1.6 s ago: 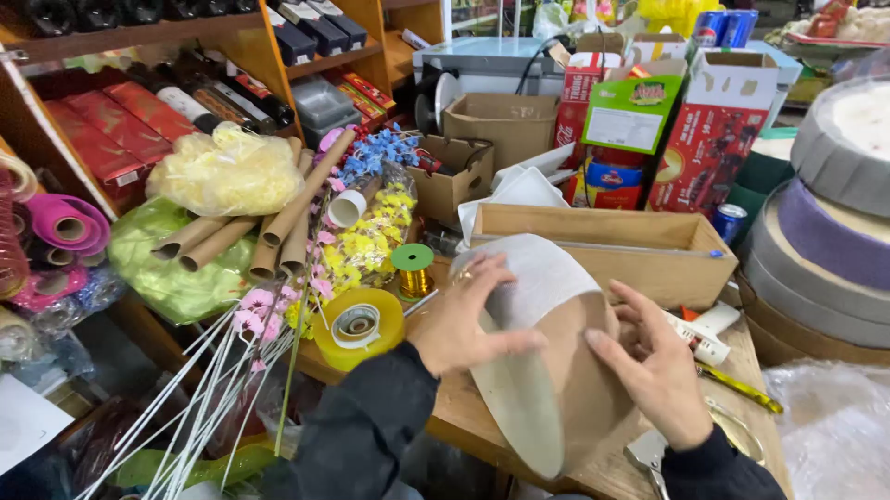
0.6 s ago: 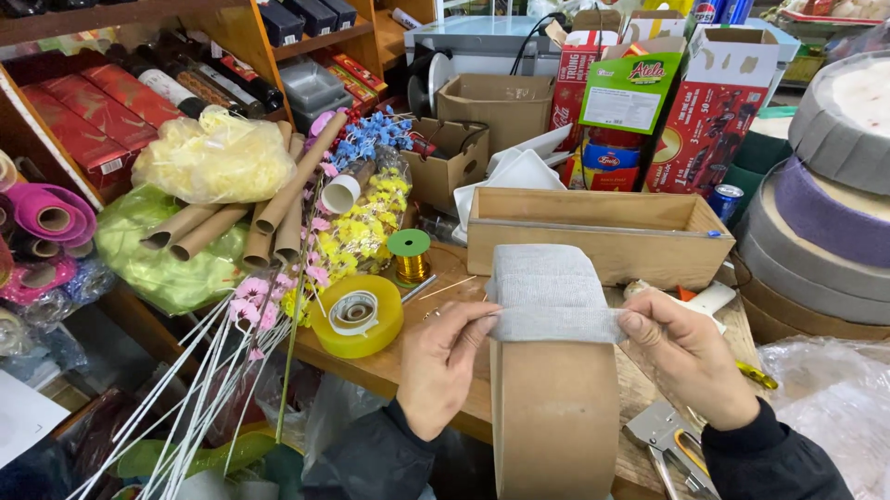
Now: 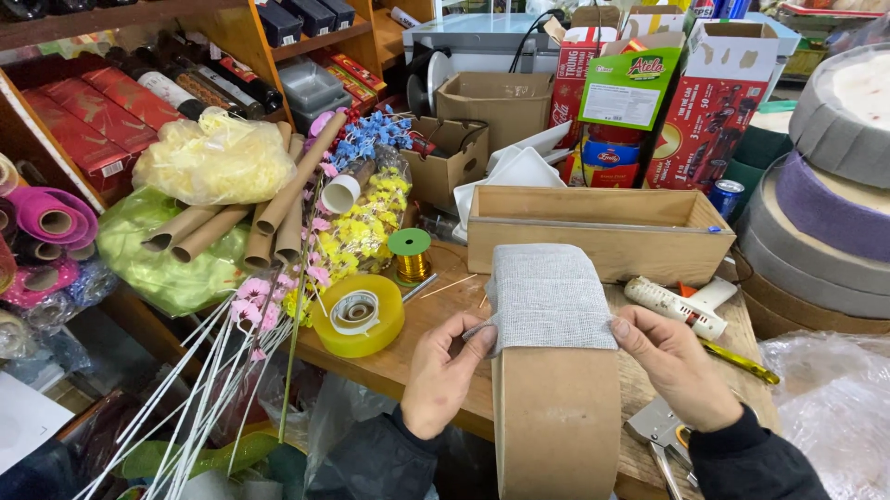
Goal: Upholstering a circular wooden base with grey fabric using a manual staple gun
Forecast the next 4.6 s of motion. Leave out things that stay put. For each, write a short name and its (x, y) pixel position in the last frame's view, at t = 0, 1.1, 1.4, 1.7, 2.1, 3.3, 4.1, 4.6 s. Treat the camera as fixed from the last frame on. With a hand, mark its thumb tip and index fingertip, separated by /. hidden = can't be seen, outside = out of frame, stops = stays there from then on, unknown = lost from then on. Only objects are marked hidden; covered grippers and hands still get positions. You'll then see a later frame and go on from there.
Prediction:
round wooden base, partly covered in grey fabric: (555, 372) (552, 348) (557, 348) (554, 348) (550, 350) (588, 353) (570, 344) (568, 345)
metal staple gun: (667, 437) (667, 437) (697, 455) (707, 398) (670, 365) outside (677, 403) (639, 380)
left hand: (492, 330)/(491, 344) (561, 337)/(491, 258) (563, 338)/(501, 259) (562, 339)/(500, 262) (555, 348)/(496, 267) (579, 305)/(599, 300) (583, 342)/(608, 310) (556, 363)/(598, 311)
right hand: (615, 324)/(626, 350) (623, 442)/(666, 402) (675, 494)/(693, 463) (617, 468)/(628, 423) (577, 415)/(582, 379) (843, 458)/(855, 451) (634, 438)/(655, 416) (616, 413)/(628, 389)

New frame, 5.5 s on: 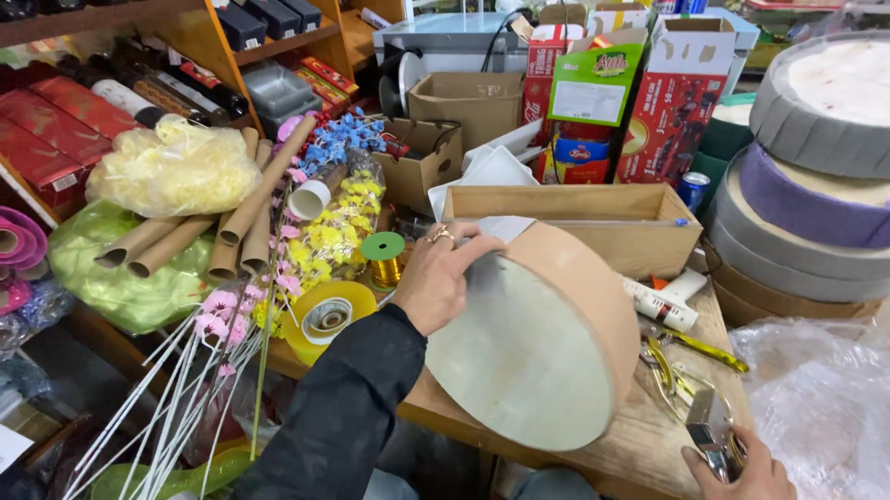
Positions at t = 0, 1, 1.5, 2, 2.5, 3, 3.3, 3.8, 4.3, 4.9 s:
round wooden base, partly covered in grey fabric: (528, 333) (482, 276) stops
metal staple gun: (713, 433) hidden hidden hidden hidden (578, 497) stops
long grey fabric strip: hidden hidden outside (299, 481) (414, 365) (363, 352) (573, 342) (493, 365) (478, 307) (499, 347)
left hand: (443, 270)/(500, 248) (284, 474)/(263, 445) outside (291, 492)/(310, 455) (322, 367)/(322, 344) (216, 375)/(217, 339) outside (399, 369)/(443, 286) (428, 250)/(414, 213) (439, 300)/(435, 288)
right hand: (683, 453)/(736, 429) (539, 355)/(544, 343) unknown

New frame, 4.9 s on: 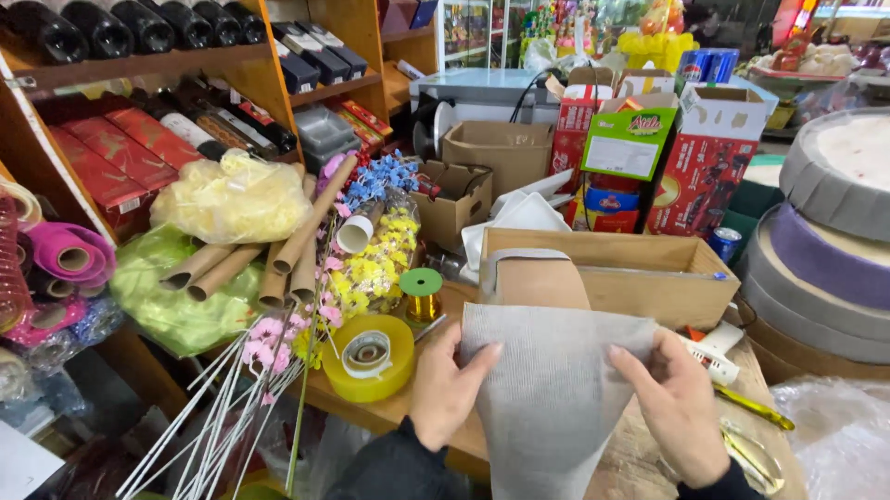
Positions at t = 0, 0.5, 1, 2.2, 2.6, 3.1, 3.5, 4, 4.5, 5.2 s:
round wooden base, partly covered in grey fabric: (535, 285) (535, 285) (535, 285) (548, 316) (543, 372) (545, 393) (546, 405) (548, 407) (547, 405) (522, 421)
long grey fabric strip: (553, 396) (558, 440) (568, 446) (542, 423) (559, 477) (563, 498) outside outside outside outside
left hand: (496, 345)/(490, 333) (505, 403)/(506, 366) (510, 410)/(508, 367) (492, 342)/(485, 344) (495, 392)/(481, 404) (492, 418)/(483, 431) (495, 433)/(484, 446) (499, 437)/(491, 450) (492, 437)/(488, 439) (433, 461)/(431, 465)
right hand: (613, 352)/(618, 351) (631, 412)/(623, 375) (645, 425)/(645, 379) (601, 354)/(600, 359) (615, 400)/(630, 412) (617, 413)/(629, 422) (628, 427)/(635, 440) (632, 432)/(634, 441) (625, 436)/(624, 444) (589, 491)/(584, 495)

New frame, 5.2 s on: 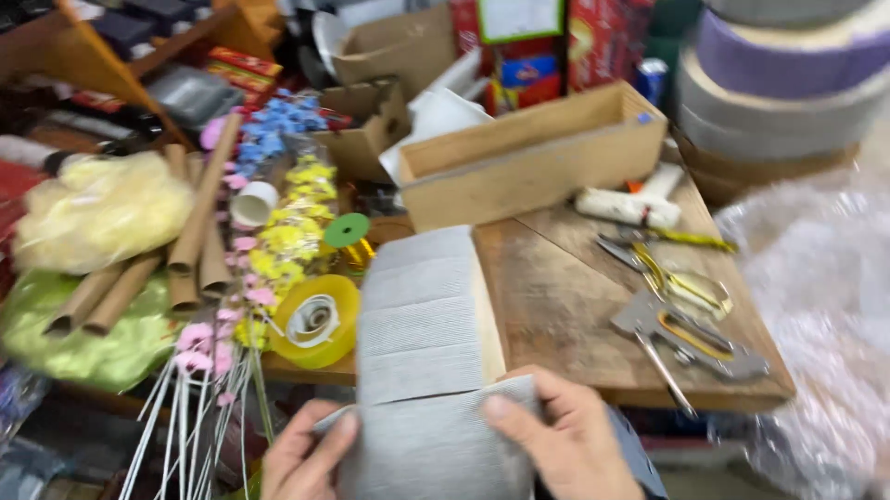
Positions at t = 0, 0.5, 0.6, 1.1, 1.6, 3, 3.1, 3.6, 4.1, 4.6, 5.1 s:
round wooden base, partly covered in grey fabric: (431, 354) (454, 361) (457, 360) (461, 356) (443, 321) (434, 321) (432, 321) (431, 326) (434, 330) (433, 342) (467, 329)
long grey fabric strip: (434, 451) (446, 459) (443, 461) (438, 456) (450, 418) (449, 425) (451, 427) (451, 428) (453, 431) (444, 435) (418, 436)
left hand: (353, 421)/(357, 423) (346, 422)/(347, 419) (347, 414)/(348, 407) (349, 397)/(350, 400) (368, 360)/(367, 357) (361, 371)/(362, 382) (352, 375)/(357, 384) (346, 377)/(350, 380) (361, 378)/(368, 390) (354, 374)/(354, 365) (449, 351)/(356, 295)
right hand: (491, 407)/(491, 409) (506, 416)/(494, 424) (506, 419)/(502, 421) (496, 418)/(500, 392) (511, 354)/(517, 339) (523, 343)/(531, 338) (528, 344)/(538, 341) (534, 338)/(546, 335) (511, 347)/(513, 346) (495, 355)/(488, 346) (445, 342)/(450, 344)

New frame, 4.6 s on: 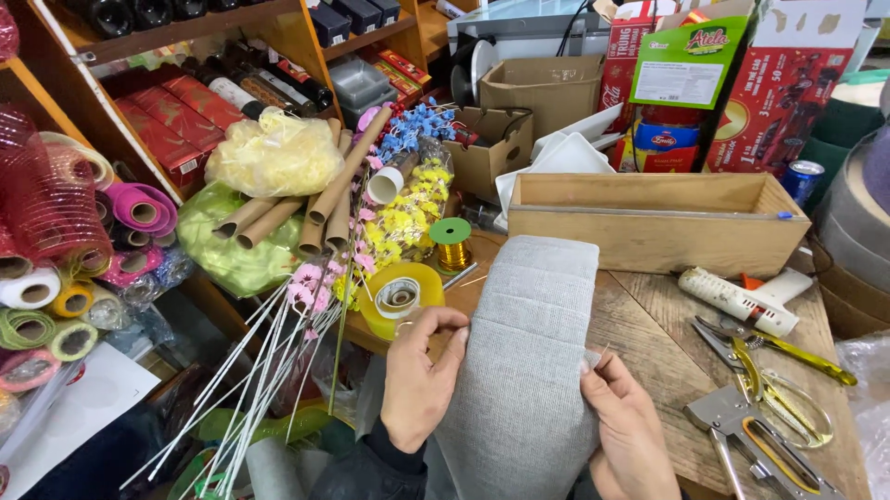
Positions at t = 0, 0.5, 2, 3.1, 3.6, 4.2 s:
round wooden base, partly covered in grey fabric: (531, 333) (566, 333) (577, 338) (586, 337) (598, 306) (624, 321)
metal staple gun: (754, 442) (754, 442) (590, 385) (702, 409) (870, 478) (875, 496)
long grey fabric strip: (517, 417) (496, 407) (497, 398) (525, 400) (637, 366) (702, 285)
left hand: (462, 332)/(463, 326) (550, 343)/(476, 272) (553, 339)/(495, 266) (590, 316)/(525, 262) (549, 233)/(535, 243) (584, 267)/(574, 260)
right hand: (581, 368)/(576, 359) (541, 339)/(544, 342) (606, 425)/(602, 383) (686, 436)/(713, 451) outside (877, 496)/(879, 472)

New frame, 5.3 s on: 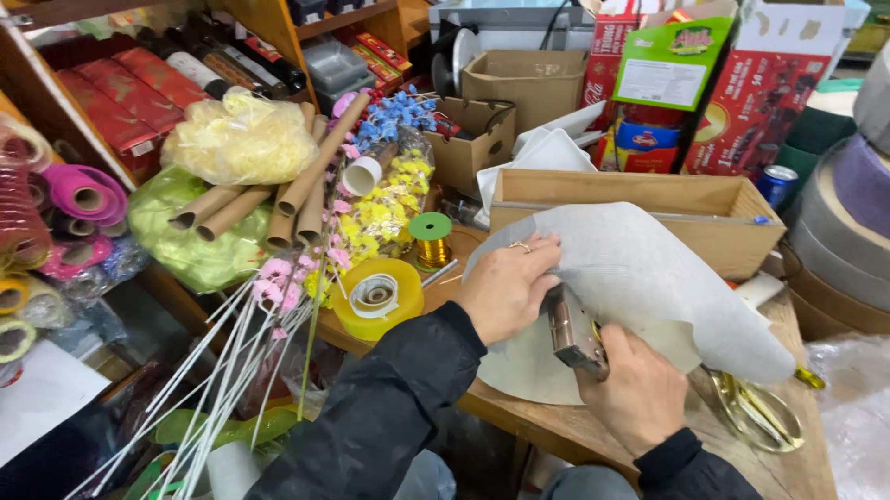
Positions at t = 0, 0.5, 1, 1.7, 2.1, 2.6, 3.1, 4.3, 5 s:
round wooden base, partly covered in grey fabric: (577, 317) (575, 314) (577, 294) (585, 316) (583, 316) (573, 322) (563, 341) (571, 345) (611, 358)
metal staple gun: (576, 333) (662, 393) (734, 443) (764, 469) (795, 496) stops
long grey fabric strip: (661, 285) (668, 320) (587, 358) (571, 380) (563, 381) (549, 400) (538, 432) (557, 431) (516, 410)
left hand: (553, 278)/(556, 269) (527, 240)/(553, 222) (504, 226)/(529, 218) (525, 303)/(527, 250) (512, 345)/(522, 278) (498, 355)/(504, 323) (495, 360)/(485, 360) (492, 338)/(487, 324) (598, 376)/(554, 282)

